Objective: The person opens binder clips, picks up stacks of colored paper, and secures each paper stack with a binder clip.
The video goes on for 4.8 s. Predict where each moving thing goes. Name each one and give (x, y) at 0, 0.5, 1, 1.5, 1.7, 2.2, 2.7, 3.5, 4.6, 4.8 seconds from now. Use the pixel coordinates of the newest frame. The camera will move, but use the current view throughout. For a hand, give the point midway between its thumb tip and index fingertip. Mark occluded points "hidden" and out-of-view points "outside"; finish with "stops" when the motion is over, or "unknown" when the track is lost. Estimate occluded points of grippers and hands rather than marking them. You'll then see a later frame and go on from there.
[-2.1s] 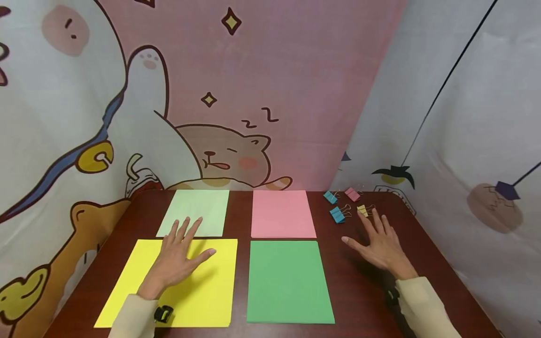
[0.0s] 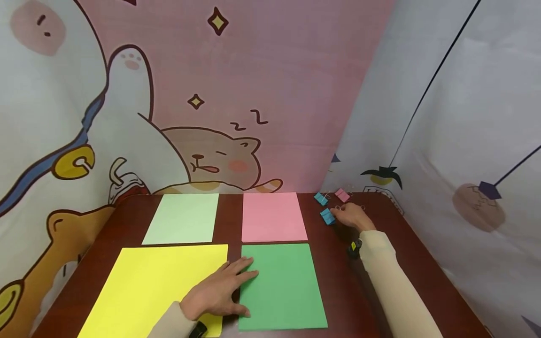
large blue binder clip: (327, 217) (326, 217) (327, 218) (326, 218) (326, 218) (329, 216) (329, 214) (322, 211) stops

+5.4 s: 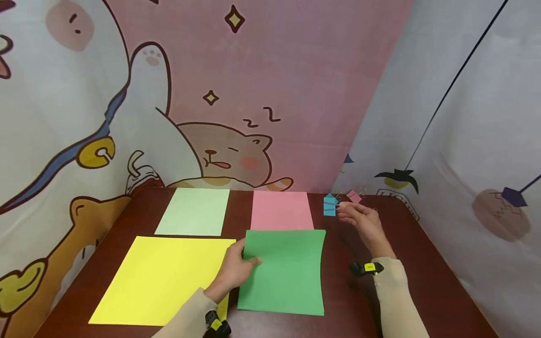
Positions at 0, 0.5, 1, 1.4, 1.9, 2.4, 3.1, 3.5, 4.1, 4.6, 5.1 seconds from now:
dark green paper stack: (283, 271) (272, 236) (271, 218) (266, 214) (265, 215) (267, 216) (267, 216) (266, 216) (270, 229) (274, 247) (279, 270)
large blue binder clip: (330, 207) (330, 202) (325, 202) (320, 204) (313, 207) (307, 210) (303, 211) (301, 209) (303, 220) (307, 238) (310, 261)
left hand: (266, 252) (254, 225) (252, 207) (246, 202) (245, 202) (248, 203) (248, 203) (246, 202) (249, 212) (255, 229) (261, 253)
right hand: (348, 205) (350, 201) (346, 201) (341, 201) (333, 205) (328, 206) (323, 206) (321, 207) (322, 216) (327, 235) (330, 259)

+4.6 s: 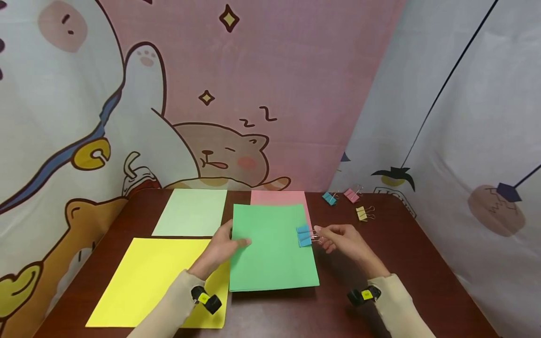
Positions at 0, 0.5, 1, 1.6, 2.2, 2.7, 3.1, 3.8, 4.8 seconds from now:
dark green paper stack: (272, 246) (277, 270) (280, 281) stops
large blue binder clip: (304, 237) (308, 260) (310, 272) stops
left hand: (252, 229) (259, 252) (260, 268) (251, 260) (252, 255) (262, 232) (268, 222) (272, 215) (271, 220)
right hand: (324, 234) (328, 258) (331, 271) (329, 270) (332, 264) (351, 234) (365, 216) (381, 206) (378, 210)

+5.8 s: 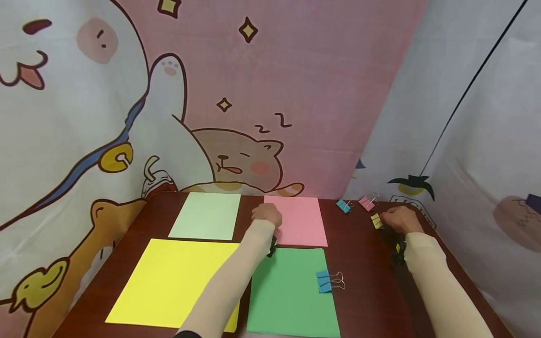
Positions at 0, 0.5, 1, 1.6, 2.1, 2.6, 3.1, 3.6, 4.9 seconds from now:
pink paper stack: (293, 221) (293, 220) (293, 221) (294, 219) (295, 217) (296, 214) (291, 207) stops
yellow binder clip: (376, 222) (374, 224) (371, 229) (365, 225) (360, 218) (359, 214) (356, 210) (352, 204) (334, 205)
right hand: (394, 217) (393, 221) (386, 222) (384, 218) (376, 214) (377, 211) (374, 209) (369, 204) (353, 205)

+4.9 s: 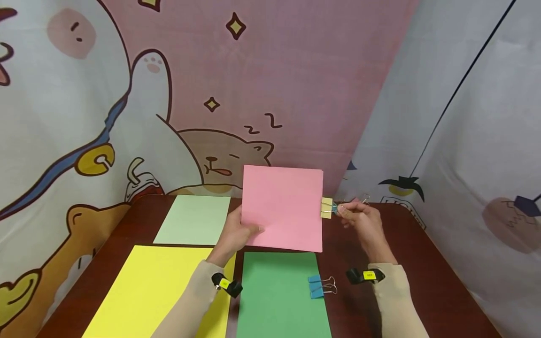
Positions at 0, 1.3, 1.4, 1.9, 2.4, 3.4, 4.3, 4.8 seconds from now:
pink paper stack: (282, 208) (282, 209) (282, 210) (280, 210) (279, 209) (278, 219) (278, 223) (278, 224)
yellow binder clip: (326, 207) (317, 207) (316, 207) (313, 206) (309, 203) (303, 213) (302, 217) (302, 218)
left hand: (265, 216) (266, 217) (266, 217) (261, 214) (259, 212) (260, 222) (258, 228) (257, 229)
right hand: (345, 207) (333, 205) (333, 205) (331, 205) (325, 201) (319, 209) (318, 214) (319, 214)

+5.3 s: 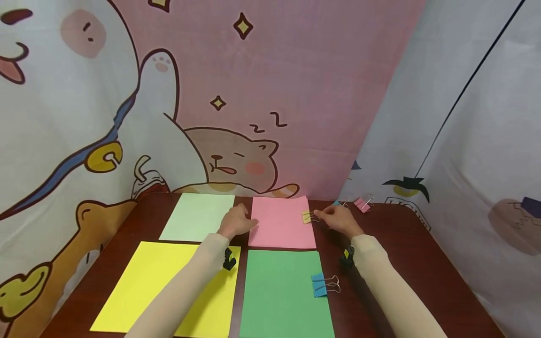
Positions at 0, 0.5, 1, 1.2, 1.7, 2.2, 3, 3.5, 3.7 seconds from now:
left hand: (258, 220) (246, 211) (215, 210) (205, 212) (194, 217) (193, 220) (189, 220) stops
right hand: (326, 214) (333, 208) (343, 204) (345, 202) (351, 199) stops

